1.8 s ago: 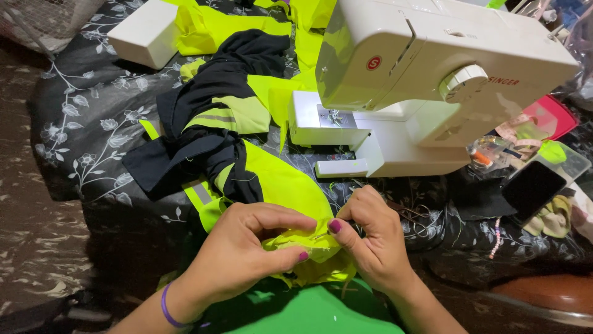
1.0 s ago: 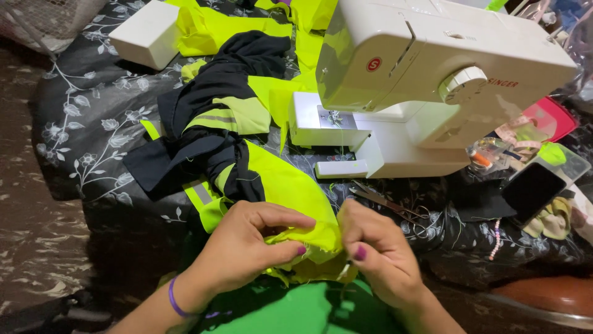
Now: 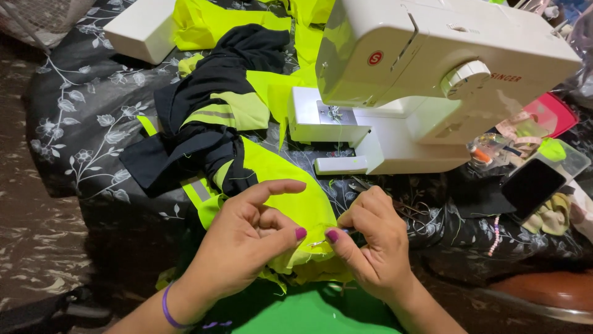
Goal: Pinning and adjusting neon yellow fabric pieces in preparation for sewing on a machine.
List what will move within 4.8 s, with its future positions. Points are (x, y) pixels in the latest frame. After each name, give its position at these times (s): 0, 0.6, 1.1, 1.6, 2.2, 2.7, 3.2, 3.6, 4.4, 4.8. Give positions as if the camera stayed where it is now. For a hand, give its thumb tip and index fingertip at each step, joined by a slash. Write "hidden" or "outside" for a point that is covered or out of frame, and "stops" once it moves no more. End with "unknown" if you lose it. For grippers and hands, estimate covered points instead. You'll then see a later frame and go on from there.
blue seam ripper: (328, 241) (330, 242) (331, 240) (344, 241) (330, 242) (330, 244) (331, 258) (358, 252) (355, 215) (369, 217)
left hand: (304, 232)/(305, 191) (301, 228)/(293, 180) (306, 233)/(297, 185) (311, 235)/(301, 188) (307, 232)/(293, 188) (310, 234)/(297, 190) (320, 243)/(308, 201) (305, 221)/(288, 195) (304, 224)/(276, 217) (304, 221)/(281, 217)
right hand: (331, 230)/(342, 235) (331, 233)/(342, 239) (336, 229)/(343, 237) (331, 240)/(338, 247) (336, 232)/(346, 236) (336, 232)/(346, 237) (338, 252)/(342, 251) (319, 270)/(352, 246) (308, 246)/(348, 237) (310, 239)/(346, 223)

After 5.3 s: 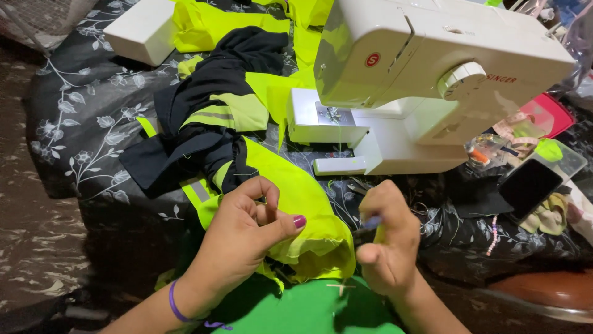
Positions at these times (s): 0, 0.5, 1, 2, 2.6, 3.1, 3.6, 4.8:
blue seam ripper: (370, 225) (334, 233) (324, 245) (317, 269) (382, 230) (377, 312) (365, 267) (369, 245)
left hand: (303, 220)/(272, 216) (306, 222)/(274, 215) (310, 231)/(278, 220) (321, 240)/(280, 234) (317, 260)/(298, 222) (292, 237)/(300, 241) (301, 251)/(300, 247) (307, 256)/(304, 250)
right hand: (371, 252)/(364, 228) (341, 222)/(348, 231) (333, 230)/(339, 242) (326, 265)/(333, 257) (330, 250)/(366, 240) (336, 260)/(370, 282) (320, 243)/(352, 249) (329, 233)/(348, 240)

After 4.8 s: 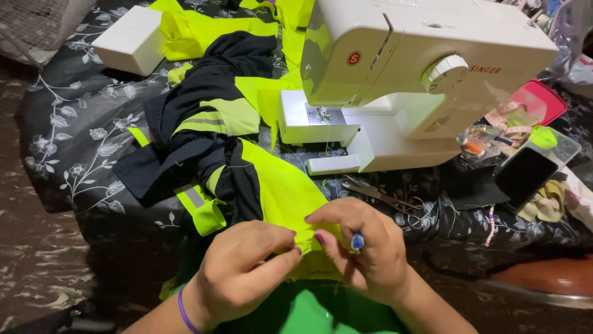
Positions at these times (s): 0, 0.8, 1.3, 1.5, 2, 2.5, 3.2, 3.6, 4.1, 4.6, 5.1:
blue seam ripper: (358, 242) (360, 274) (354, 276) (383, 264) (424, 205) (338, 290) (336, 278) (326, 288) (330, 284) (325, 283) (338, 274)
left hand: (296, 257)/(293, 251) (293, 253)/(292, 248) (297, 252)/(294, 246) (295, 250)/(294, 245) (287, 246)/(288, 241) (292, 249)/(293, 246) (294, 252)/(291, 246) (300, 255)/(293, 247) (293, 251)/(290, 245) (298, 253)/(293, 245) (285, 244)/(287, 243)
right hand: (318, 233)/(336, 239) (325, 231)/(355, 248) (325, 232)/(353, 251) (340, 238)/(365, 258) (390, 197)/(409, 214) (307, 242)/(335, 256) (304, 240)/(334, 253) (305, 245)/(323, 252) (308, 236)/(328, 249) (306, 239)/(324, 249) (304, 238)/(332, 251)

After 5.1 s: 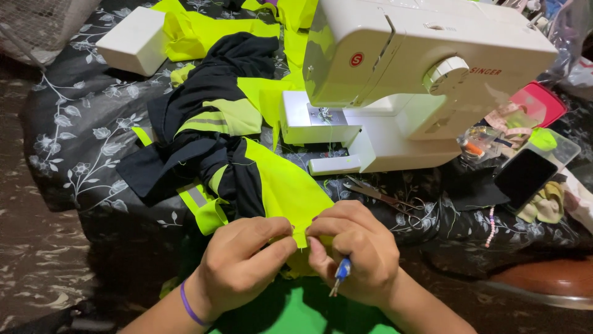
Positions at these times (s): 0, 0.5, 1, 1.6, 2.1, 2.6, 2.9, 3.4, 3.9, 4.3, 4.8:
neon yellow and black garment: (255, 171) (254, 171) (255, 171) (255, 171) (256, 172) (253, 174) (252, 181) (254, 186) (254, 192) (250, 195) (247, 196)
blue seam ripper: (342, 272) (332, 269) (398, 226) (494, 177) (358, 225) (369, 218) (376, 213) (390, 205) stops
left hand: (289, 243)/(291, 242) (288, 243)/(291, 243) (290, 234)/(288, 235) (279, 222)/(276, 224) (263, 234)/(256, 206) (229, 269)/(233, 253) (227, 287)/(234, 277) (212, 277)/(233, 293) (255, 290)/(259, 271) (249, 301)/(252, 292) (248, 313)/(258, 301)
right hand: (307, 237)/(336, 249) (314, 228)/(331, 245) (341, 239)/(376, 237) (423, 183)/(465, 183) (347, 243)/(356, 225) (369, 196)/(380, 191) (333, 309)/(348, 234) (352, 253)/(341, 257) (358, 280)/(352, 265) (358, 282)/(351, 270) (364, 277)/(359, 269)

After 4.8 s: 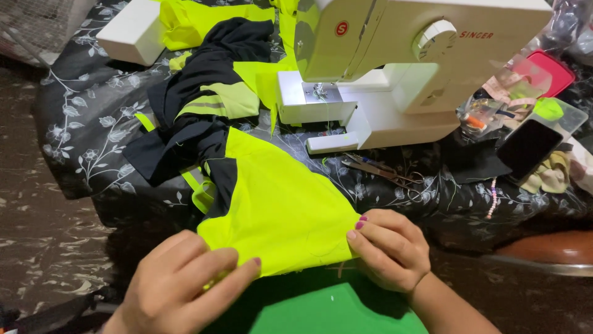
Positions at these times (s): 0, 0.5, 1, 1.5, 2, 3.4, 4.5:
neon yellow and black garment: (239, 165) (233, 167) (234, 167) (241, 139) (256, 126) (259, 133) (255, 135)
left hand: (243, 270)/(252, 260) (246, 289)/(261, 284) (238, 283)/(254, 273) (256, 184)/(253, 157) (275, 135)/(260, 108) (245, 119)/(256, 121) (229, 121)/(248, 129)
right hand: (356, 239)/(350, 231) (340, 240)/(345, 244) (359, 241)/(348, 235) (358, 172)/(354, 151) (347, 141)/(354, 112) (350, 149)/(342, 143) (351, 155)/(331, 141)

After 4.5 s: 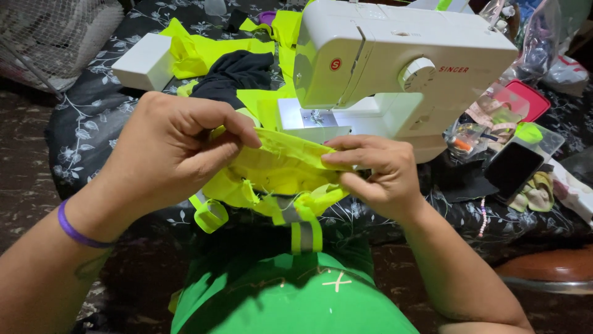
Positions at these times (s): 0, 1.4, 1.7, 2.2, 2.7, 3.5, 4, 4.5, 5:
neon yellow and black garment: (259, 152) (245, 164) (246, 165) (241, 175) (240, 184) (236, 196) (236, 192) (211, 59) (228, 151)
left hand: (237, 140)/(254, 147) (256, 194)/(210, 182) (242, 188)/(238, 191) (250, 260)/(241, 267) (259, 287)/(253, 298) outside (233, 308)/(215, 332) unknown
right hand: (345, 171)/(327, 158) (324, 194)/(320, 182) (333, 190)/(326, 181) (338, 237)/(334, 228) (328, 248)/(325, 234) (314, 291)/(318, 286) (317, 280)/(316, 266) outside (277, 212)/(274, 209)

